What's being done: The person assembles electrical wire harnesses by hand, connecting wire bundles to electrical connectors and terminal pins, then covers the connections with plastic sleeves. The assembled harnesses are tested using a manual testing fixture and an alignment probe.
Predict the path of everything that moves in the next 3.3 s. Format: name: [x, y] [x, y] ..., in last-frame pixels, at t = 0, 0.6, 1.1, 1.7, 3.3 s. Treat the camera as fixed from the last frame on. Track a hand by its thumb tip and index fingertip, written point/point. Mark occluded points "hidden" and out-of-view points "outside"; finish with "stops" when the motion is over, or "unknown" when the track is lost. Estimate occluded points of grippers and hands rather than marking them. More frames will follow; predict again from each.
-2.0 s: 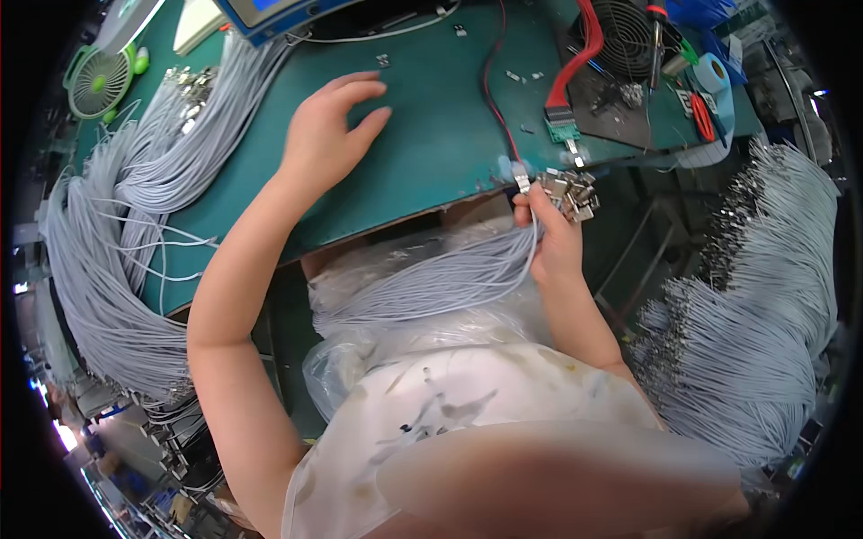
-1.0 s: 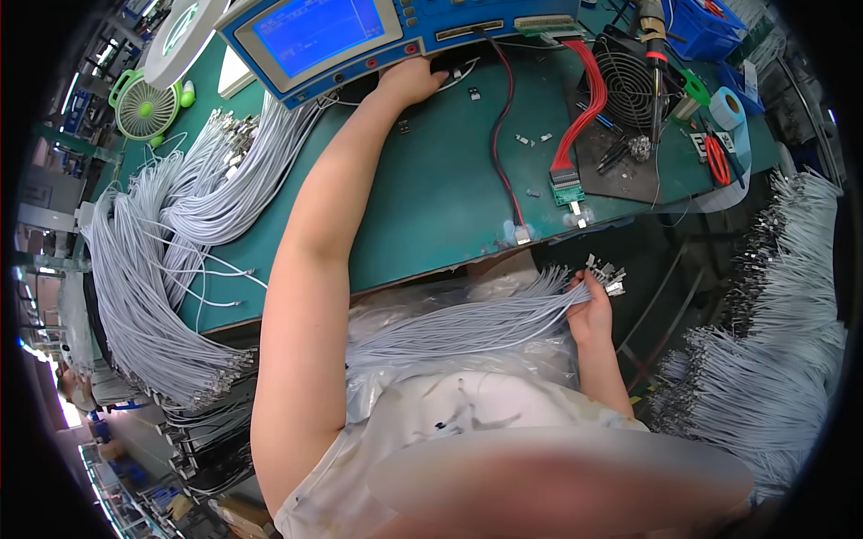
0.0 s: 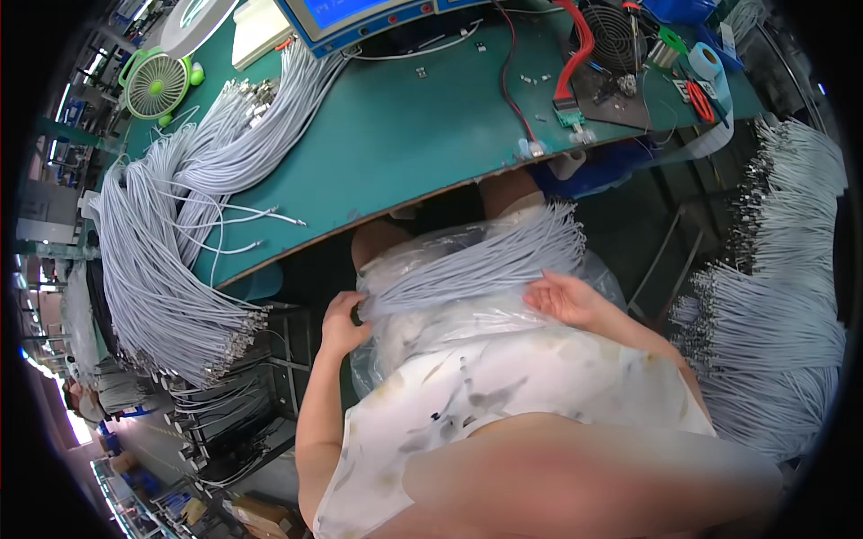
small grey cable bundle: [472, 268] [482, 272] [553, 279] [492, 293] hidden
left hand: [366, 321]/[363, 296] [383, 320]/[401, 291] [381, 281]/[375, 261] [241, 365]/[224, 366] [150, 4]/outside
right hand: [547, 268]/[527, 286] [577, 224]/[539, 207] [696, 272]/[681, 223] [820, 273]/[783, 184] unknown

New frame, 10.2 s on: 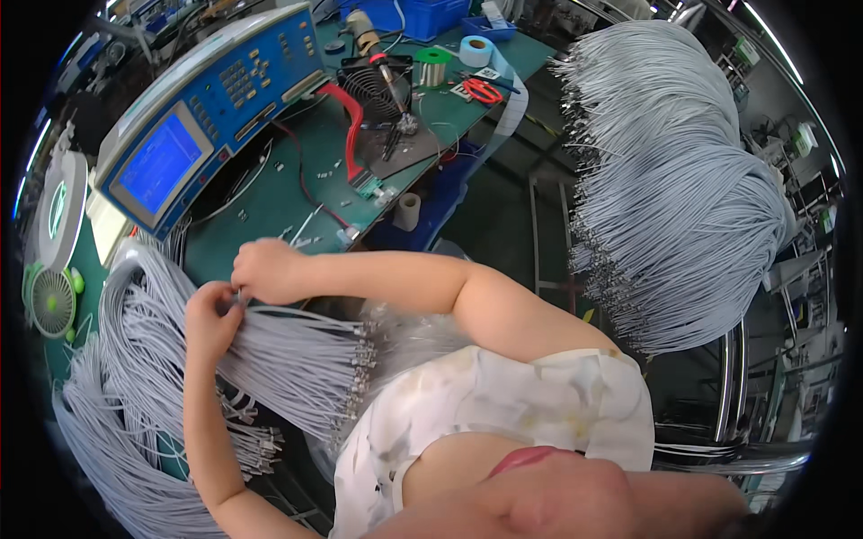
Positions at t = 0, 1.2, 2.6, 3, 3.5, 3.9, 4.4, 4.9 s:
large grey cable bundle: [182, 303] [162, 324] stops
few grey cables with metal connectors: [240, 292] [258, 280] [247, 272] [252, 270] [251, 274] [238, 267] [232, 266] [262, 237]
left hand: [235, 307]/[230, 304] [254, 284]/[235, 299] [240, 270]/[230, 295] [241, 269]/[236, 283] [242, 269]/[232, 286] [225, 272]/[222, 287] [223, 273]/[217, 283] [281, 254]/[262, 233]
right hand: [248, 296]/[248, 291] [262, 268]/[256, 265] [273, 302]/[273, 295] [266, 286]/[267, 275] [261, 275]/[258, 269] [247, 281]/[244, 276] [252, 283]/[253, 281] [261, 203]/[254, 210]

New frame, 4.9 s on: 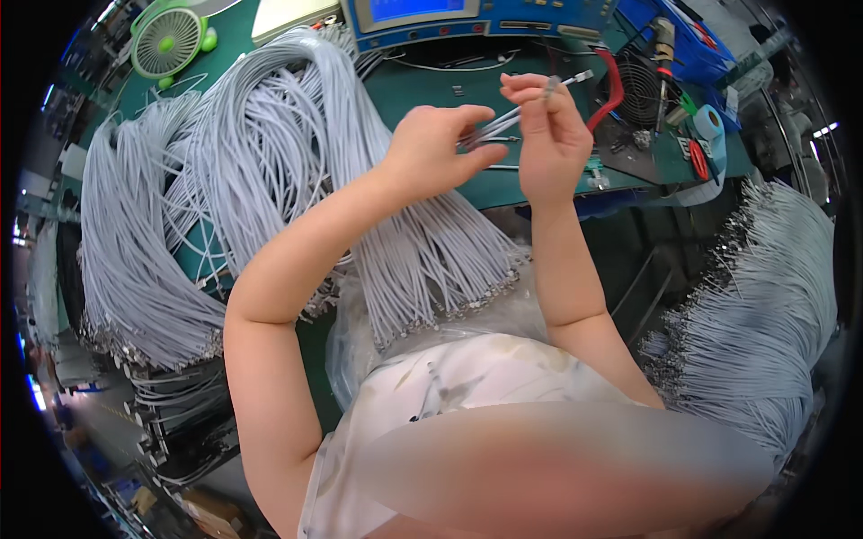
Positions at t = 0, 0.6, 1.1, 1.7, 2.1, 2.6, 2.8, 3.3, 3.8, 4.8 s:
large grey cable bundle: [351, 115] [351, 115] [351, 115] [351, 115] [367, 118] [394, 106] [464, 120] [471, 123] stops
few grey cables with metal connectors: [496, 127] [534, 147] [536, 156] [504, 133] [586, 167] [664, 269] [661, 288] [638, 201] [627, 191] [625, 176]
thin solder wire: hidden hidden hidden hidden hidden hidden hidden hidden [662, 187] [656, 167]
left hand: [496, 153]/[486, 121] [528, 154]/[524, 165] [527, 153]/[525, 176] [526, 151]/[521, 152] [598, 170]/[595, 176] [674, 265]/[667, 246] [693, 353]/[680, 343] [658, 212]/[658, 216] [646, 174]/[628, 159] [647, 160]/[623, 147]
right hand: [531, 101]/[518, 100] [562, 145]/[570, 126] [566, 146]/[576, 116] [549, 174]/[544, 158] [477, 264]/[485, 250] [546, 181]/[557, 166] [525, 206]/[533, 192] [673, 226]/[683, 216] [677, 179]/[676, 173] [660, 174]/[663, 172]

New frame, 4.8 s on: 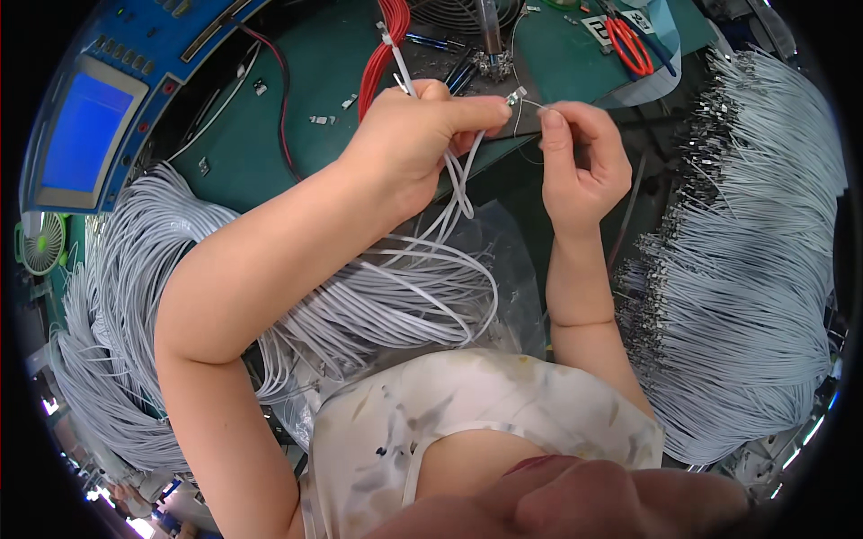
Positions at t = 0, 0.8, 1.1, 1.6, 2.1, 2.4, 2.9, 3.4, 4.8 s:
few grey cables with metal connectors: [458, 168] [452, 162] [453, 162] [450, 161] [449, 162] [461, 184] [525, 174] [496, 169] [432, 172]
thin solder wire: [537, 105] [516, 99] [515, 97] [514, 96] [511, 99] [549, 104] [556, 118] [538, 125] [510, 99]
left hand: [504, 111]/[436, 116] [489, 95]/[428, 110] [487, 93]/[434, 108] [483, 94]/[440, 107] [486, 95]/[440, 107] [505, 136]/[446, 139] [551, 225]/[522, 220] [521, 157]/[448, 166] [484, 96]/[431, 103]
right hand: [550, 115]/[555, 109] [529, 107]/[535, 95] [518, 105]/[532, 95] [526, 103]/[533, 90] [516, 108]/[528, 98] [561, 116]/[571, 99] [569, 124]/[576, 116] [551, 130]/[557, 123] [513, 106]/[527, 94]

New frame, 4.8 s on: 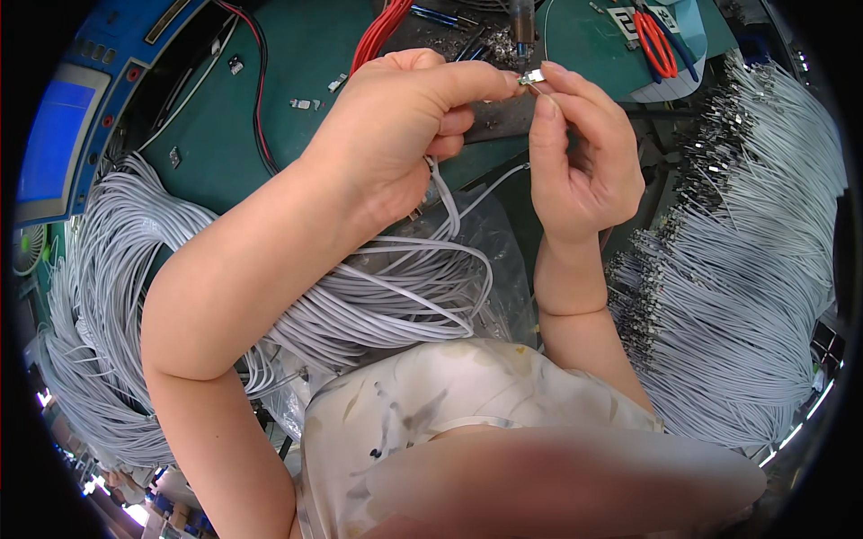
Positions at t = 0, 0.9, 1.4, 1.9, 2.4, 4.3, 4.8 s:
few grey cables with metal connectors: [438, 168] [440, 176] [464, 209] [556, 213] [538, 209] [470, 164] [470, 162]
thin solder wire: [539, 92] [539, 99] [526, 156] [526, 156] [610, 169] [539, 81] [540, 81]
left hand: [508, 84]/[444, 87] [512, 91]/[445, 94] [544, 122]/[468, 125] [547, 192]/[537, 185] [559, 184]/[507, 179] [512, 78]/[421, 85] [504, 77]/[487, 89]
right hand: [537, 97]/[558, 87] [542, 106]/[559, 97] [474, 236]/[477, 229] [538, 218]/[556, 218] [589, 199]/[605, 203] [539, 86]/[561, 80] [539, 88]/[563, 80]

